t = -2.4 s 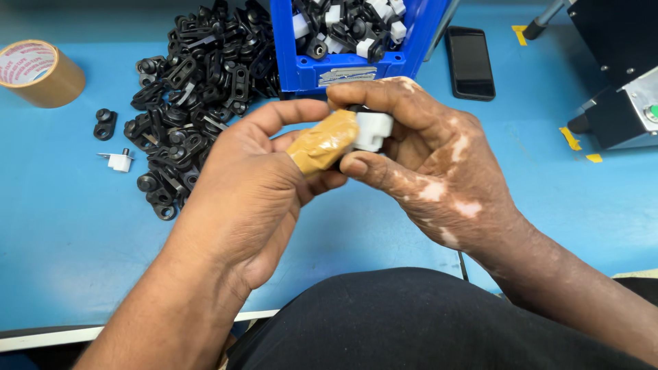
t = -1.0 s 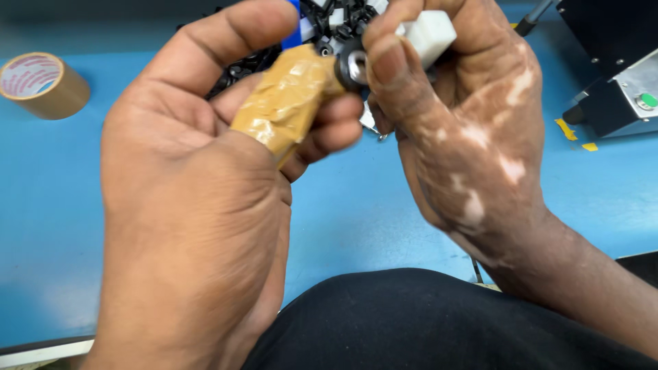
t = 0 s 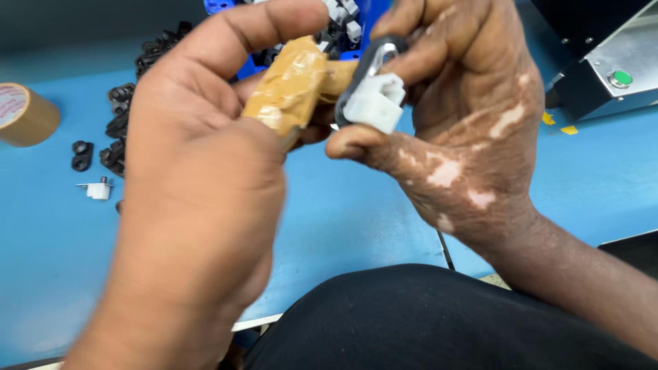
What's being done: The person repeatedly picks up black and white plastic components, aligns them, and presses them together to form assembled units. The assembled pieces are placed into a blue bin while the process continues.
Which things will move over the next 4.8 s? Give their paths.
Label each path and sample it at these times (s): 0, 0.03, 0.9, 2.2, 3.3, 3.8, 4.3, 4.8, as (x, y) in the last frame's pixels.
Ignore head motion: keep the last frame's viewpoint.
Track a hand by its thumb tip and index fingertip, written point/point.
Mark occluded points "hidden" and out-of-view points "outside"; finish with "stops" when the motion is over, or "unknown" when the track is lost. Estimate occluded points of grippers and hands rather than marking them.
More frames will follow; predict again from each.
white switch with black rubber cover: (372, 90) (371, 89) (359, 167) (390, 99) (311, 72) (310, 74) (344, 19) (359, 7)
left hand: (338, 97)/(340, 18) (338, 103)/(338, 20) (282, 179)/(268, 155) (354, 95)/(353, 96) (265, 97)/(267, 67) (277, 75)/(268, 38) (255, 71)/outside (278, 42)/outside
right hand: (336, 162)/(401, 81) (336, 161)/(398, 82) (358, 167)/(356, 135) (392, 115)/(395, 74) (304, 71)/(297, 30) (289, 100)/(325, 17) (343, 68)/outside (330, 52)/outside

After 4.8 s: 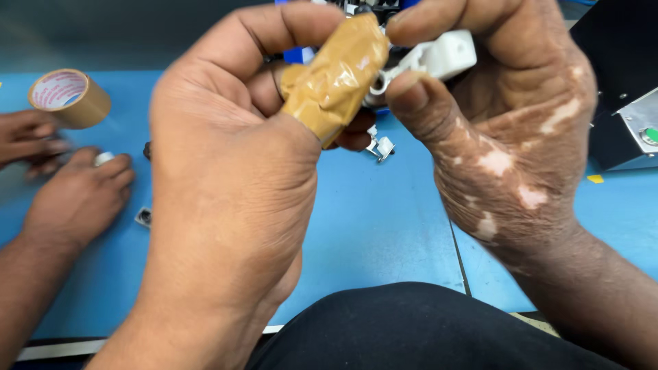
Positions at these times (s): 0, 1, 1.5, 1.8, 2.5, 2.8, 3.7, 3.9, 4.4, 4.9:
white switch with black rubber cover: (424, 65) (410, 94) (411, 105) (370, 174) hidden hidden hidden hidden hidden hidden
bunch of small white switches with metal tabs: (379, 145) (379, 145) (379, 145) (379, 145) (379, 145) (379, 145) (416, 196) stops
left hand: (349, 86)/(340, 47) (361, 96)/(352, 33) (338, 162)/(337, 90) (339, 175)/(348, 157) (290, 185)/(281, 170) (305, 190)/(292, 161) (347, 232)/(345, 210) (352, 226)/(350, 207) (342, 229)/(343, 208) (342, 233)/(344, 209)
right hand: (400, 101)/(419, 56) (382, 146)/(436, 77) (369, 167)/(426, 93) (358, 204)/(374, 160) (423, 65)/(440, 39) (389, 158)/(403, 130) (397, 213)/(401, 188) stops

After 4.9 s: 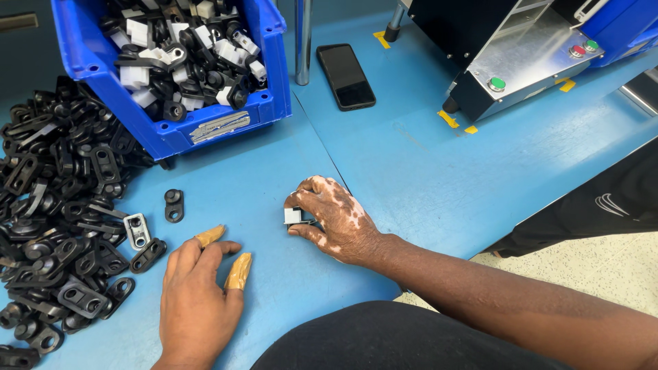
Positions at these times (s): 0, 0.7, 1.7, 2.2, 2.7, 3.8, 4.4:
bunch of small white switches with metal tabs: (296, 216) (260, 235) (276, 237) (274, 239) (281, 233) (368, 191) (368, 191)
left hand: (239, 275)/(233, 249) outside outside outside outside (107, 332)/outside (73, 343)/outside
right hand: (292, 233)/(290, 206) (262, 247)/(263, 221) (275, 249)/(279, 223) (273, 252)/(275, 229) (276, 248)/(276, 222) (315, 213)/(313, 170) (399, 243)/(380, 226)

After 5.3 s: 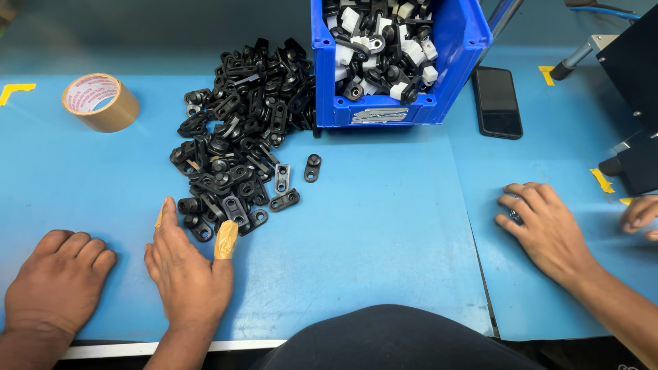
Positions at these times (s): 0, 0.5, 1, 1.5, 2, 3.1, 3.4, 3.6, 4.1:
left hand: (227, 242)/(165, 205) (218, 245)/(161, 206) (208, 243)/(161, 206) (209, 243)/(164, 206) (208, 246)/(164, 210) (246, 249)/(169, 203) (248, 250)/(171, 204) (245, 246)/(169, 203) (228, 235)/(173, 210)
right hand: (517, 218)/(503, 205) (555, 212)/(505, 209) (542, 216)/(497, 226) (543, 213)/(506, 217) (492, 245)/(479, 218) (375, 272)/(397, 277) stops

